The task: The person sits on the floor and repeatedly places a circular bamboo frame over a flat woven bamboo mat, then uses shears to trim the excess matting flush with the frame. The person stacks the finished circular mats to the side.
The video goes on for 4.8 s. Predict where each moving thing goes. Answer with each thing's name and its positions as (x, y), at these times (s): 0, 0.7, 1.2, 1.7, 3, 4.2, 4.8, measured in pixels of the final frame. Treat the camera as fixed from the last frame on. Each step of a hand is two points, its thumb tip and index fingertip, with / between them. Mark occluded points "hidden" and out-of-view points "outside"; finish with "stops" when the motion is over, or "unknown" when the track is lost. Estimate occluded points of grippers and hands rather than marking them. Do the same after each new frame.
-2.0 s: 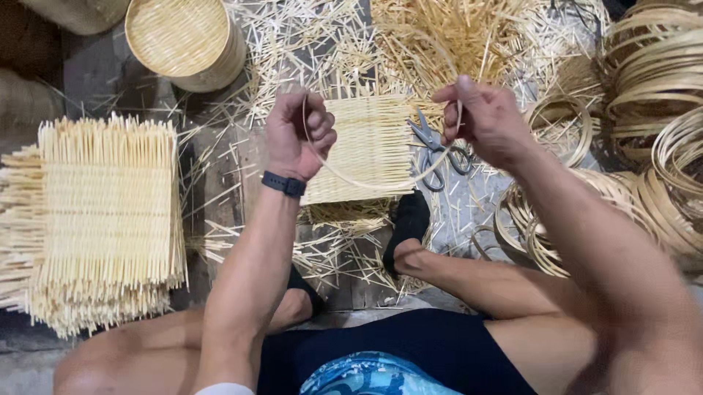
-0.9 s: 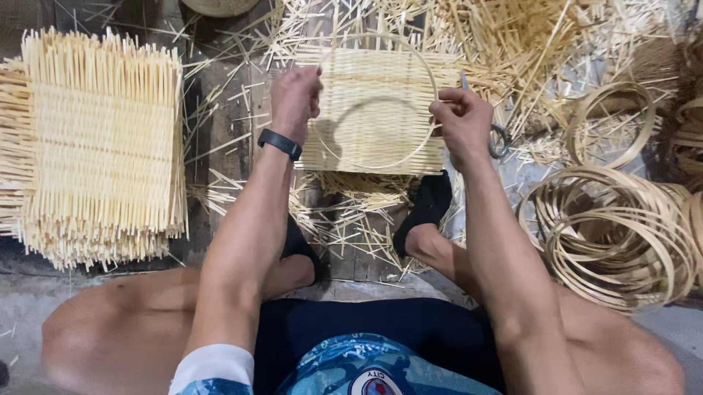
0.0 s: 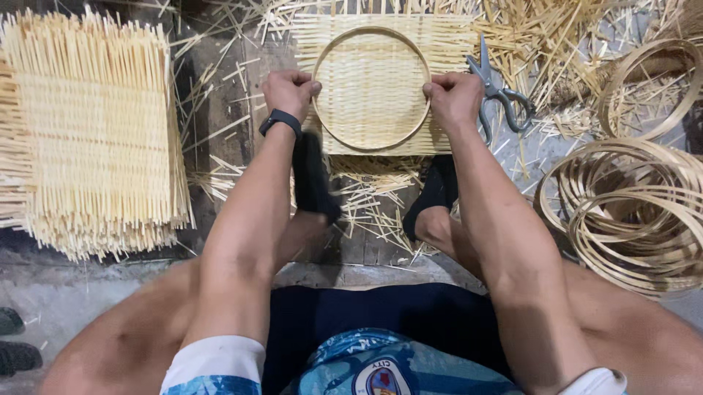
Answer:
circular bamboo hoop: (371, 89) (372, 93) (385, 81) (379, 82) (387, 61) (396, 94) (391, 92)
woven bamboo mat: (379, 86) (379, 86) (386, 70) (379, 68) (402, 57) (416, 75) (408, 70)
large metal shears: (493, 92) (493, 92) (493, 92) (493, 92) (493, 92) (491, 75) outside
heap of bamboo trimmings: (533, 33) (533, 33) (533, 33) (533, 33) (533, 33) (533, 33) outside
left hand: (316, 84)/(309, 78) (320, 85)/(312, 78) (378, 16)/(377, 14) (373, 11)/(369, 21) (384, 33)/(356, 18) (421, 108)/(405, 69) (417, 113)/(385, 64)
right hand: (430, 85)/(434, 79) (430, 84)/(434, 79) (348, 143)/(351, 95) (392, 17)/(392, 12) (553, 46)/(571, 54) (489, 84)/(491, 79) outside

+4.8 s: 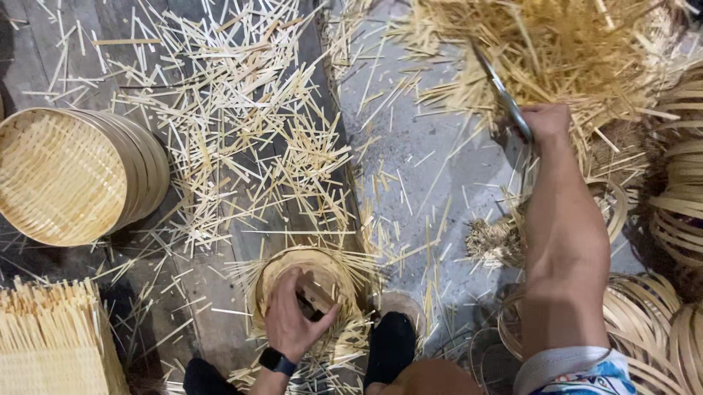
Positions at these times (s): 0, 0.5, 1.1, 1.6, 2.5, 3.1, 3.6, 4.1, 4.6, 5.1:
circular bamboo hoop: (305, 294) (312, 291) (309, 286) (316, 289) (312, 305) (317, 304) (311, 309) (301, 296) (304, 301) (307, 295)
large metal shears: (505, 97) (469, 273) (363, 270) (369, 263) (377, 272) (363, 272) (354, 267) (356, 269) (358, 274) (349, 276)
round wooden mold with handle: (308, 296) (314, 289) (313, 284) (321, 288) (317, 301) (321, 301) (316, 306) (306, 294) stops
heap of bamboo trimmings: (544, 49) (533, 249) stops
left hand: (336, 305)/(295, 269) (338, 295)/(306, 262) (334, 304)/(278, 266) (335, 315)/(295, 264) (330, 329)/(309, 270) (324, 325)/(302, 273) (316, 327)/(317, 280) (319, 327)/(280, 275) (300, 335)/(302, 276) (328, 312)/(293, 270)
right hand: (500, 114)/(509, 113) (459, 279)/(483, 282) (387, 274)/(408, 253) (393, 257)/(408, 245) (397, 257)/(405, 244) (391, 267)/(406, 247) (396, 255)/(400, 244) (395, 254)/(402, 245) (388, 259)/(400, 243) (379, 265)/(393, 243)

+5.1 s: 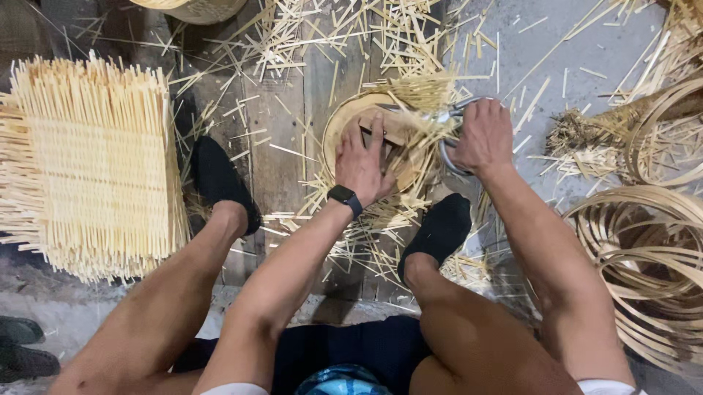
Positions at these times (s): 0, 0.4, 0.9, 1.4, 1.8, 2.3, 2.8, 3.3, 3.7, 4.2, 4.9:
circular bamboo hoop: (379, 145) (383, 148) (382, 155) (380, 139) (384, 155) (389, 164) (389, 167) (391, 159) (392, 144) (396, 151) (354, 132)
woven bamboo mat: (381, 143) (383, 148) (382, 155) (380, 139) (384, 155) (389, 164) (389, 167) (391, 159) (392, 144) (396, 151) (354, 132)
large metal shears: (442, 118) (440, 114) (440, 123) (544, 149) (498, 156) (519, 86) stops
round wooden mold with handle: (379, 146) (383, 149) (383, 156) (378, 142) (383, 157) (385, 168) (385, 168) (388, 160) (390, 144) (408, 157) (499, 143)
left hand: (394, 169)/(374, 111) (378, 181)/(405, 125) (367, 178)/(413, 149) (388, 157)/(381, 115) (391, 168)/(385, 122) (395, 114)/(393, 113) (384, 114)/(373, 109) (345, 155)/(339, 151) (366, 184)/(370, 179) (371, 169)/(365, 143) (317, 100)/(309, 110)
right hand: (452, 140)/(477, 118) (460, 144)/(485, 120) (465, 145)/(480, 124) (529, 162)/(545, 183) (499, 159)/(506, 157) (447, 164)/(453, 157) (427, 167)/(435, 167) (433, 173)/(433, 179) (420, 178)/(415, 178) (409, 177)/(447, 139) (489, 156)/(551, 125)

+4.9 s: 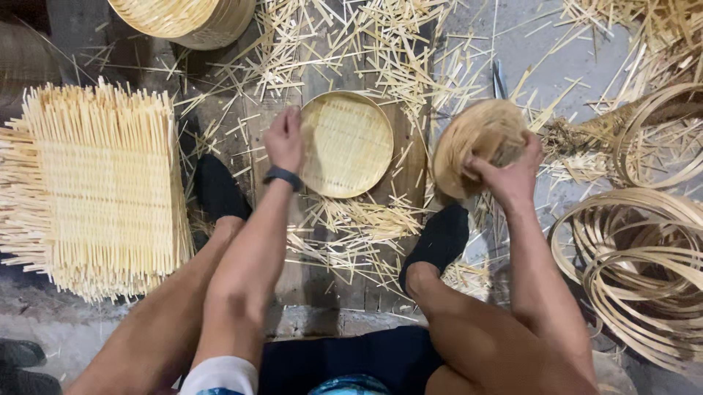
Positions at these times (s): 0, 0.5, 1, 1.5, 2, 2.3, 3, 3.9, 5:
circular bamboo hoop: (342, 144) (342, 114) outside outside outside stops
woven bamboo mat: (342, 144) (342, 114) outside outside outside stops
round wooden mold with handle: (480, 148) (484, 152) (483, 148) (484, 149) (396, 105) (393, 130) (380, 129) hidden hidden
woven bamboo mat: (104, 182) (104, 182) (104, 182) (104, 182) (104, 182) (104, 182) (72, 190) (386, 142) (383, 135)
left hand: (305, 115)/(298, 125) (341, 177)/(358, 155) (178, 21)/outside (192, 7)/outside (308, 147)/(331, 129) (178, 123)/(166, 96) (73, 164)/(71, 161) (318, 141)/(290, 121) (268, 104)/(245, 87)
right hand: (471, 161)/(528, 130) (463, 165)/(520, 126) (466, 161)/(522, 118) (467, 163)/(522, 119) (416, 131)/(408, 108) (418, 141)/(409, 133) (417, 150)/(419, 149) (428, 150)/(435, 131) (639, 93)/(632, 91)

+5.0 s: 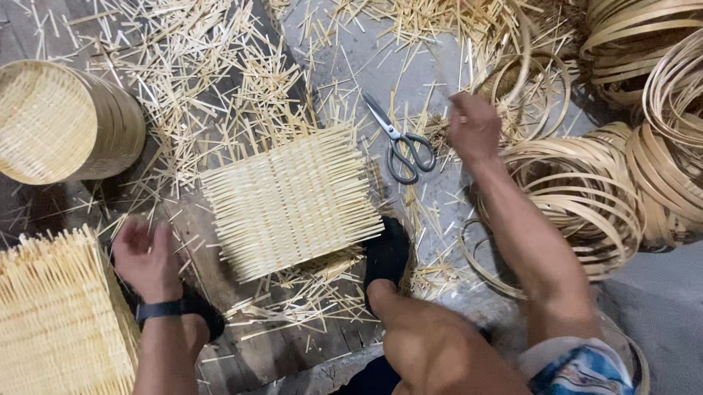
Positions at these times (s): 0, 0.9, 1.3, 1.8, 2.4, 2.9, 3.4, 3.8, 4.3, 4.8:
woven bamboo mat: (292, 201) (292, 201) (292, 201) (292, 201) (292, 201) (292, 201) (292, 201) (292, 201) (269, 224) (273, 220)
circular bamboo hoop: (489, 55) (261, 232) (248, 210) (225, 210) (276, 208) (281, 207) (280, 213) (280, 208) (274, 225) (276, 219)
left hand: (167, 222)/(141, 217) (134, 227)/(159, 243) (152, 236)/(183, 218) (139, 226)/(161, 246) (228, 223)/(223, 218) (236, 226)/(227, 221) (236, 229)/(225, 225) (235, 228)/(225, 225) (251, 191)/(238, 173) (251, 176)/(251, 169)
right hand: (453, 100)/(449, 100) (290, 151)/(299, 187) (314, 155)/(295, 160) (311, 183)/(319, 221) (324, 186)/(318, 170) (326, 191)/(326, 183) (325, 190)/(323, 182) (327, 187)/(327, 180) (267, 291)/(256, 230) (274, 269)/(264, 234)

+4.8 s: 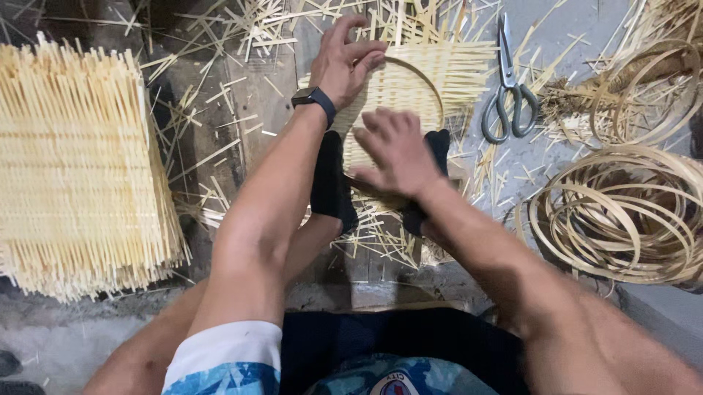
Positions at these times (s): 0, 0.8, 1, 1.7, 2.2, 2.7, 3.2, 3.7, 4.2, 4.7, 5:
large metal shears: (509, 81) (509, 81) (509, 81) (492, 115) (471, 130) (451, 119) (455, 109) (453, 98) (446, 113) (442, 110) (436, 107)
round wooden mold with handle: hidden hidden hidden (364, 102) (378, 117) (387, 126) (390, 130) (395, 131) (397, 136) (392, 136) (389, 141)
woven bamboo mat: (382, 118) (389, 125) (428, 77) (377, 102) (390, 113) (396, 126) (401, 128) (407, 126) (407, 131) (403, 131) (399, 134)
circular bamboo hoop: (383, 118) (383, 122) (409, 79) (364, 103) (376, 111) (385, 124) (388, 127) (395, 129) (395, 133) (390, 135) (387, 139)
left hand: (382, 56)/(382, 47) (390, 86)/(376, 69) (396, 112)/(387, 81) (398, 102)/(340, 73) (396, 134)/(352, 71) (405, 145)/(378, 85) (398, 161)/(396, 89) (408, 145)/(388, 84) (401, 146)/(404, 92) (389, 154)/(418, 110) (379, 158)/(422, 125)
right hand: (359, 172)/(362, 130) (563, 21)/(552, 24) (608, 118)/(610, 119) (479, 154)/(482, 145) (458, 151)/(484, 142) (459, 134)/(476, 127) (467, 122)/(486, 113) (457, 121)/(487, 104) (450, 134)/(477, 123) (460, 129)/(475, 121) (448, 130)/(475, 114)

